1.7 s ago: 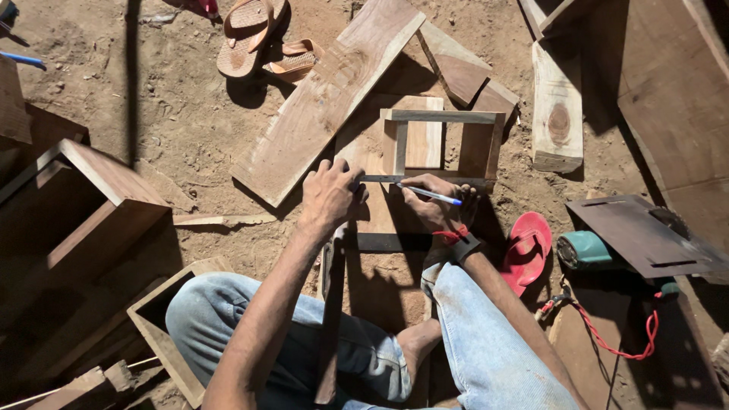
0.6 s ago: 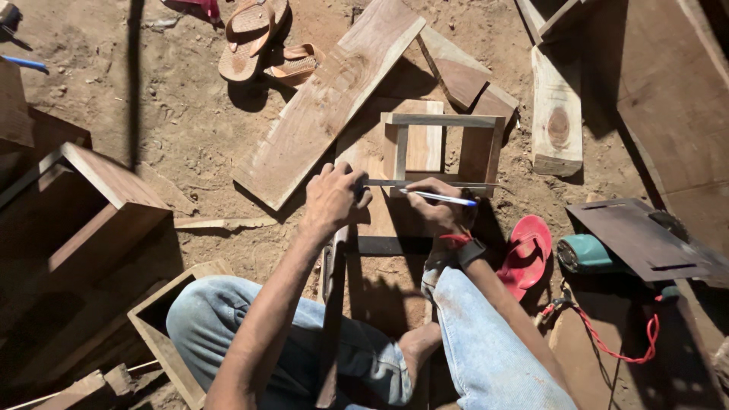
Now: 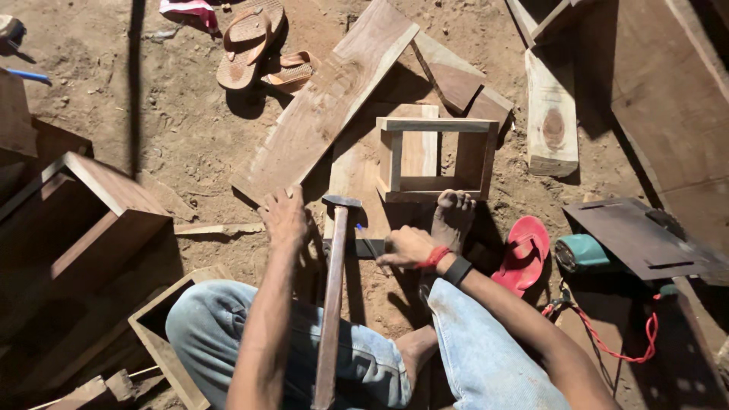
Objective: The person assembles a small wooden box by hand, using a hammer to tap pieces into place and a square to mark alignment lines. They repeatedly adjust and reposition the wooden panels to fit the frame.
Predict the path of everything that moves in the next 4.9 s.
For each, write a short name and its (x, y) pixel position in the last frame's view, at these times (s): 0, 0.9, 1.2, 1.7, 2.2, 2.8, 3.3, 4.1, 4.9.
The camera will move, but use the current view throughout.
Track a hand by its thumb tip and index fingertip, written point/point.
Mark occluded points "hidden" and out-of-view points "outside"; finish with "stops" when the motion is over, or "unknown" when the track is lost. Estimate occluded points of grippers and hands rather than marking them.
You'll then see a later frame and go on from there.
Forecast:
small wooden box frame: (437, 158) (435, 148) (436, 145) (437, 142) (442, 145) (390, 116) (415, 145) (402, 130) (402, 130)
hammer with wooden handle: (334, 290) (332, 289) (332, 289) (331, 290) (332, 285) (346, 280) (346, 280) (352, 285) (359, 263)
blue tape measure: (326, 202) (288, 217) stops
metal nail: hidden hidden hidden hidden hidden hidden hidden (454, 153) (437, 155)
left hand: (307, 210)/(295, 183) (353, 236)/(332, 214) (354, 236)/(334, 214) (352, 233)/(335, 207) (361, 228)/(343, 198) (382, 116)/(398, 89) (402, 169)/(429, 154) (362, 285)/(332, 249) (362, 283)/(362, 262)
right hand: (380, 256)/(392, 250) (456, 141)/(455, 125) (455, 151)/(455, 128) (454, 134)/(449, 117) (467, 132)/(473, 117) (435, 161)/(435, 166) (499, 189)/(518, 175) (467, 150)/(470, 140) (442, 153)/(443, 150)

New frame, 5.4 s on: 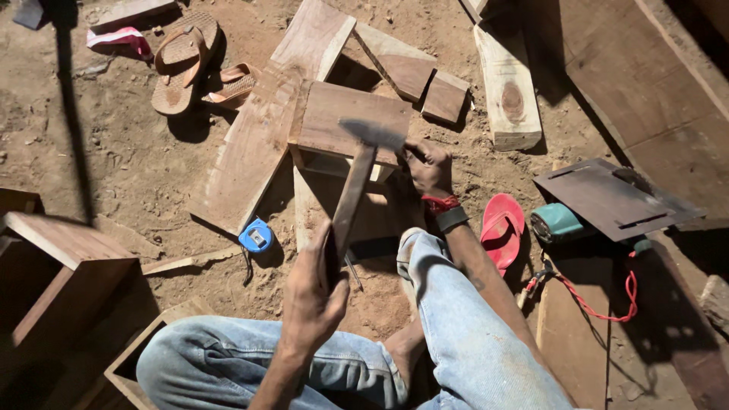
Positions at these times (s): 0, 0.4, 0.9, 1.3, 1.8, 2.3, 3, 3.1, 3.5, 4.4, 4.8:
hammer with wooden handle: (343, 222) (368, 209) (375, 185) (373, 179) (296, 97) (209, 155) (352, 234) (370, 251) (363, 252) (358, 237) (352, 186)
left hand: (343, 277)/(320, 222) (351, 258)/(347, 221) (358, 245)/(344, 218) (358, 242)/(343, 217) (322, 231)/(313, 210) (306, 234)/(311, 222) (332, 285)/(326, 243) (355, 293)/(357, 253) (366, 282)/(368, 241) (351, 287)/(341, 248) (331, 241)/(326, 216)
right hand: (401, 149)/(399, 142) (404, 152)/(405, 148) (403, 148)/(408, 136) (402, 143)/(407, 125) (386, 120)/(388, 105) (386, 118)/(389, 104) (387, 117)/(392, 101) stops

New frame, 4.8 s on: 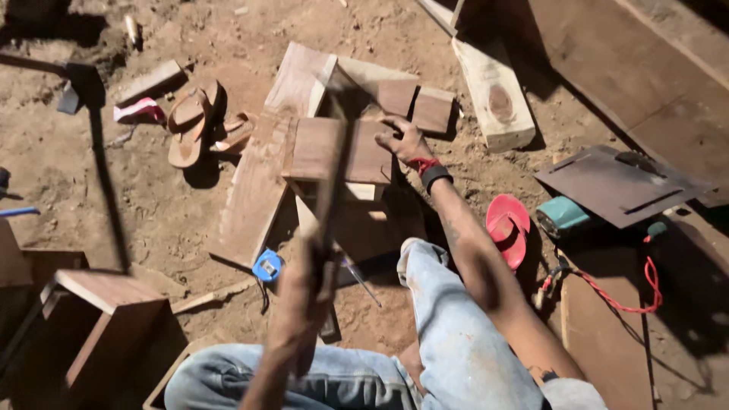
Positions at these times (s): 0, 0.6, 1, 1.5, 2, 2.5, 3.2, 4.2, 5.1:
small wooden box frame: (339, 157) (337, 156) (339, 157) (339, 155) (337, 156) (338, 156) (339, 157) (350, 122) (377, 150)
hammer with wooden handle: (328, 211) (338, 206) (342, 221) (188, 300) (54, 171) (104, 268) (224, 236) (327, 301) (337, 310)
left hand: (324, 264)/(317, 240) (321, 267)/(320, 251) (332, 263)/(327, 257) (269, 271)/(257, 259) (175, 300)/(148, 278) (125, 288)/(105, 258) (236, 248)/(229, 233) (342, 324)/(338, 326) (350, 320)/(344, 320)
right hand: (376, 134)/(379, 120) (372, 137)/(375, 119) (374, 136)/(380, 117) (374, 136)/(379, 120) (379, 130)/(379, 121) (380, 126)/(380, 119) (378, 127)/(375, 120) (375, 124)/(377, 109) (448, 206)/(454, 199)

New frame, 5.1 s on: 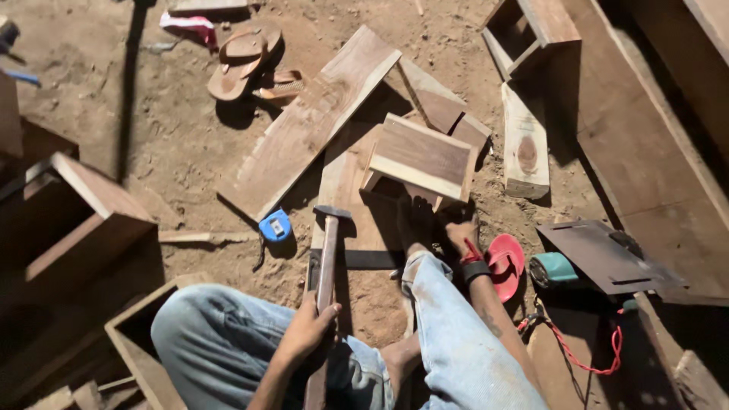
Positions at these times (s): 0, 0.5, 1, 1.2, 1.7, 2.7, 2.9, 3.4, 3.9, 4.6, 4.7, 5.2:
hammer with wooden handle: (325, 294) (340, 295) (337, 300) (337, 300) (337, 300) (337, 300) (337, 294) (332, 293) (323, 257) (362, 181) stops
metal nail: hidden hidden hidden hidden hidden (347, 202) (401, 143) (390, 148) (389, 152) (397, 159) (396, 159) (401, 166)
left hand: (336, 307)/(328, 305) (346, 322)/(332, 292) (136, 337)/(133, 322) (174, 325)/(177, 317) (184, 337)/(182, 339) (348, 200)/(344, 199) (358, 249)/(335, 217) (346, 287)/(340, 281) (335, 273)/(324, 240) (351, 241)/(338, 210) (349, 237)/(337, 213) (347, 219)/(338, 193)
right hand: (447, 231)/(453, 227) (462, 207)/(469, 203) (407, 219)/(416, 215) (416, 219)/(424, 214) (429, 220)/(437, 214) (360, 216)/(350, 202) (407, 148)/(401, 143) (390, 155)/(389, 150) (389, 159)/(387, 154) (389, 163)/(393, 151) (387, 160)/(394, 147) (400, 188)/(419, 139)

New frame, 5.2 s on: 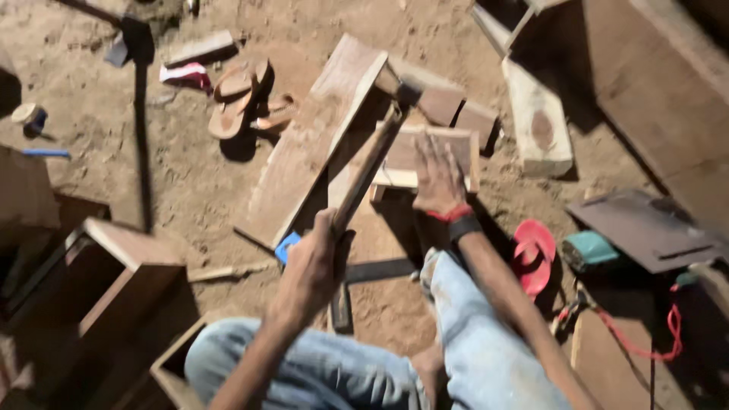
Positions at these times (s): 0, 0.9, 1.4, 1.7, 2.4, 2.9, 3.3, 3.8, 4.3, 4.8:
small wooden box frame: (426, 161) (425, 161) (430, 157) (429, 155) (423, 144) (430, 155) (414, 183) (403, 191) stops
hammer with wooden handle: (357, 191) (331, 158) (324, 265) (324, 276) (324, 284) (321, 275) (324, 278) (334, 266) (380, 230) (371, 293)
left hand: (346, 239)/(333, 215) (336, 232)/(317, 216) (337, 277)/(329, 270) (333, 291)/(330, 290) (334, 292)/(332, 291) (333, 292)/(331, 289) (337, 293)/(336, 296) (347, 288)/(339, 279) (386, 249)/(380, 233) (386, 278)/(388, 283)
right hand: (409, 191)/(417, 138) (418, 189)/(411, 147) (419, 193)/(444, 174) (375, 196)/(381, 200) (460, 168)/(439, 187) (490, 163)/(464, 157) (464, 148)/(445, 154) (465, 137)/(454, 151) (457, 145)/(447, 155) (461, 147)/(454, 160)

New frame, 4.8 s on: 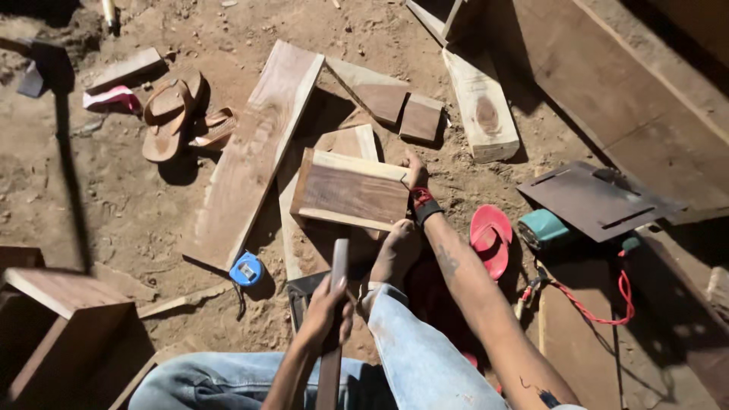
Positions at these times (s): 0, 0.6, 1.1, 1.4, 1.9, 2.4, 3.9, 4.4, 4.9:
small wooden box frame: (352, 191) (352, 193) (353, 193) (353, 192) (349, 190) (346, 193) (346, 190) (318, 177) (316, 179)
hammer with wooden handle: (335, 302) (342, 303) (343, 296) (341, 300) (330, 310) (349, 206) (314, 215) (300, 241) (326, 251)
left hand: (342, 286)/(347, 290) (356, 266)/(357, 267) (357, 259)/(356, 261) (355, 257)/(353, 261) (326, 355)/(319, 326) (341, 254)/(334, 240) (317, 259)/(305, 251) (301, 281)/(297, 264) (312, 299)/(305, 266)
right hand: (408, 142)/(403, 155) (412, 125)/(388, 150) (402, 134)/(399, 150) (402, 137)/(399, 153) (413, 130)/(398, 141) (403, 131)/(395, 145) (402, 133)/(389, 147) (363, 187)/(360, 197) (366, 176)/(361, 182)

